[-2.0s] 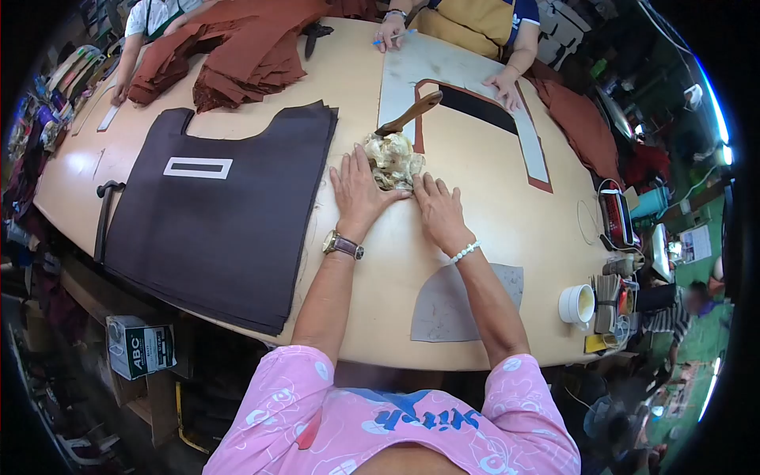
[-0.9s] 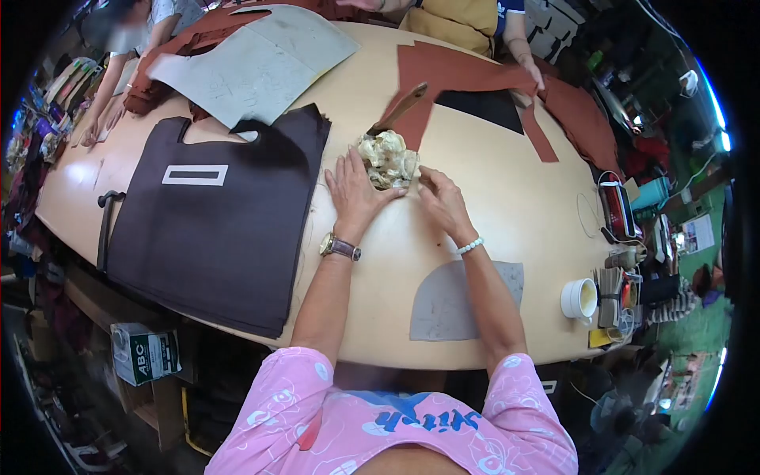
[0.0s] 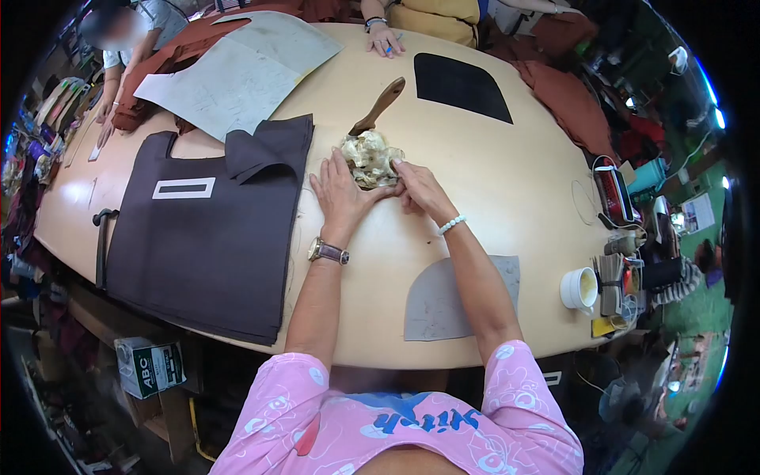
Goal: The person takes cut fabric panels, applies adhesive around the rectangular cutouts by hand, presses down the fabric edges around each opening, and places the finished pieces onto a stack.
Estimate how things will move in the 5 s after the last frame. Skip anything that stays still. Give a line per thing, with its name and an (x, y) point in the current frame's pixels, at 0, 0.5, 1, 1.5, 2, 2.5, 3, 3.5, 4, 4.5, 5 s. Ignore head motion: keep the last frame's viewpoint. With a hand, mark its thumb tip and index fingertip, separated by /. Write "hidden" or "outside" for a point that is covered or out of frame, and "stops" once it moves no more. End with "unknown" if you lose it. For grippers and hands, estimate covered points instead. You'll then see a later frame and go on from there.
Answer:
dark fabric panel with white rectangular frame: (190, 215) (190, 215) (190, 215) (190, 215) (190, 215) (190, 215) (190, 215) (186, 217) (185, 228) (257, 286) (396, 319)
right hand: (397, 159)/(396, 187) (389, 165)/(395, 194) (394, 180)/(393, 194) (408, 138)/(387, 149) (406, 173)/(387, 183) (371, 213)/(377, 185) (515, 323)/(543, 302) (501, 317)/(530, 303) (498, 324)/(527, 310) (380, 286)/(411, 241) (526, 303)/(552, 280)

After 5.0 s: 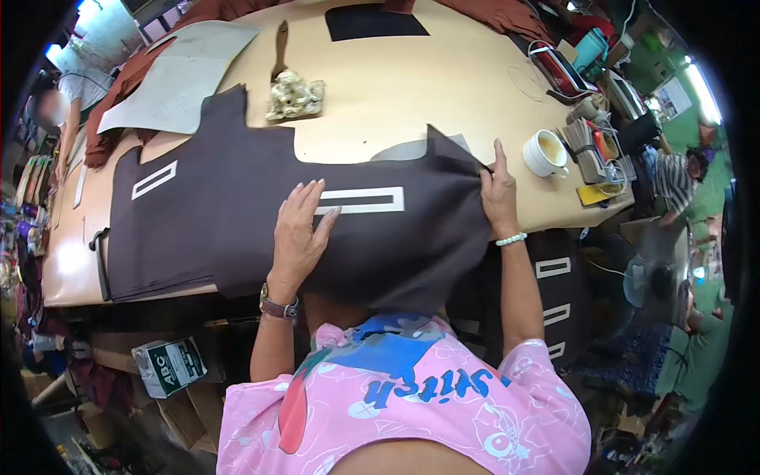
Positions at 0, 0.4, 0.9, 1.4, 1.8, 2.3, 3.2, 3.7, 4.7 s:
dark fabric panel with white rectangular frame: (356, 221) (414, 216) (424, 206) stops
left hand: (334, 212)/(320, 182) (394, 221)/(376, 184) (389, 207)/(372, 174) unknown
right hand: (482, 169)/(499, 139) (505, 147)/(505, 116) (543, 139)/(550, 123) (529, 161)/(546, 152) (568, 166)/(564, 162) (490, 199)/(467, 178) (471, 198)/(463, 169) (444, 208)/(422, 180) (421, 227)/(384, 208)

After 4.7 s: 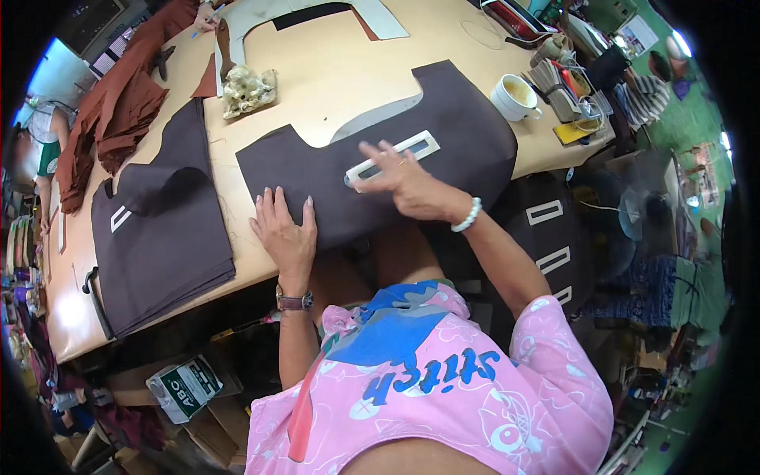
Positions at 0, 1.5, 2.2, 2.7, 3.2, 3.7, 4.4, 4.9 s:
dark fabric panel with white rectangular frame: (394, 163) (522, 201) (555, 293) (552, 264) (552, 256) stops
left hand: (305, 202)/(276, 188) (403, 185)/(398, 139) (504, 268)/(530, 243) (496, 265)/(509, 233) (490, 267)/(498, 234) (476, 256)/(474, 221) (213, 247)/(195, 236) (205, 152)/(182, 160)
right hand: (397, 191)/(356, 179) (584, 214)/(596, 192) (600, 294)/(614, 273) (590, 242)/(598, 221) (591, 229)/(600, 210) (569, 237)/(584, 222) (400, 175)/(414, 135) (402, 180)/(413, 142)

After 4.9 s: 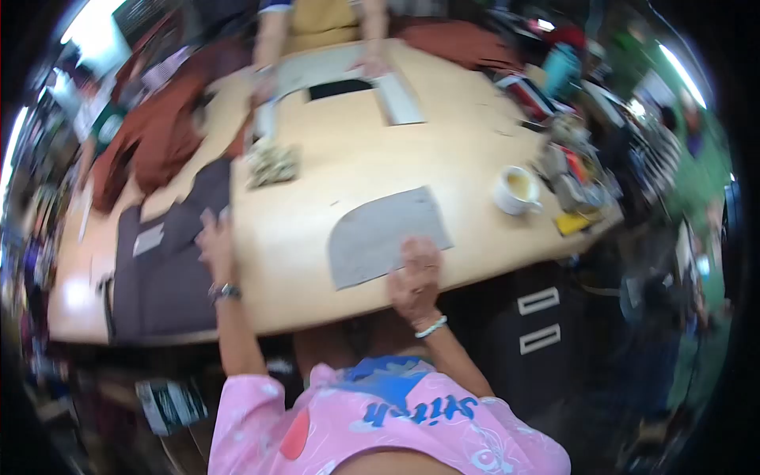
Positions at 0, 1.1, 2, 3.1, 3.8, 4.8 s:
dark fabric panel with white rectangular frame: (161, 258) (389, 266) (420, 310) (393, 248) stops
left hand: (227, 214)/(207, 213) (391, 287)/(360, 243) (338, 323)/(338, 314) (371, 275)/(355, 245) unknown
right hand: (392, 271)/(405, 239) (419, 251)/(442, 213) (534, 285)/(546, 256) (481, 186)/(493, 152) (493, 195)/(513, 185) (485, 213)/(472, 197)

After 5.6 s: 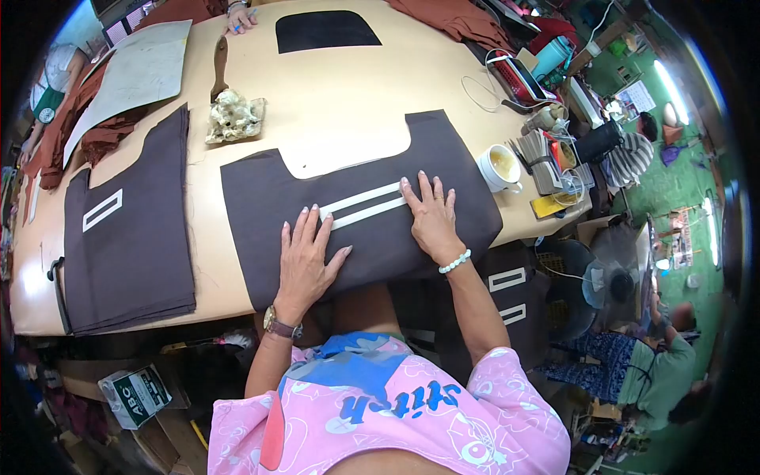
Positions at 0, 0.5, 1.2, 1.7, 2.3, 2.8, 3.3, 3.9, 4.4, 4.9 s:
right hand: (422, 210)/(407, 181) (413, 209)/(414, 183) (404, 211)/(388, 183) (390, 218)/(374, 189) (493, 185)/(500, 157) (483, 175)/(503, 167) (523, 194)/(517, 184) (425, 221)/(399, 194) (402, 215)/(406, 190) (414, 209)/(403, 181)

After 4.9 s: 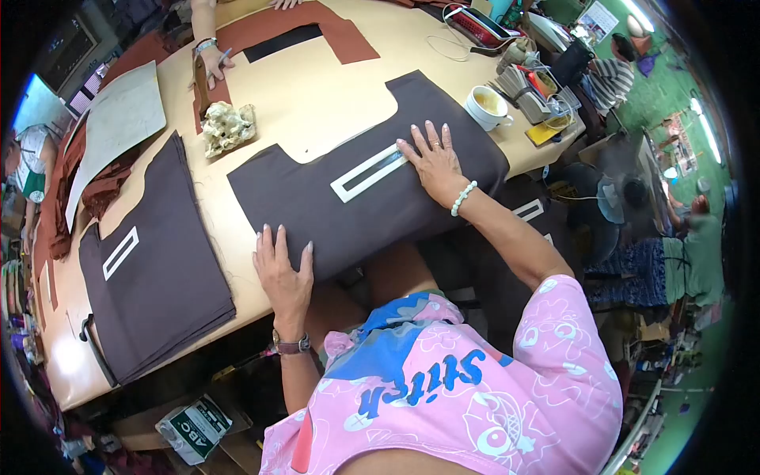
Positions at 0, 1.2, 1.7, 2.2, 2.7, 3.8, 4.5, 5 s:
dark fabric panel with white rectangular frame: (375, 184) (375, 184) (375, 184) (375, 184) (378, 183) (562, 357) (540, 300) (536, 297)
left hand: (310, 246)/(284, 225) (310, 248)/(288, 231) (297, 239)/(267, 229) (278, 225)/(248, 223) (273, 222)/(264, 216) (533, 340)/(554, 330) (497, 322)/(512, 293) (490, 324)/(502, 292)
right hand: (419, 162)/(400, 139) (361, 205)/(332, 188) (435, 132)/(413, 109) (443, 111)/(451, 84) (444, 98)/(454, 72) (620, 360)/(638, 352) (593, 260)/(607, 247) (575, 245)/(588, 230)

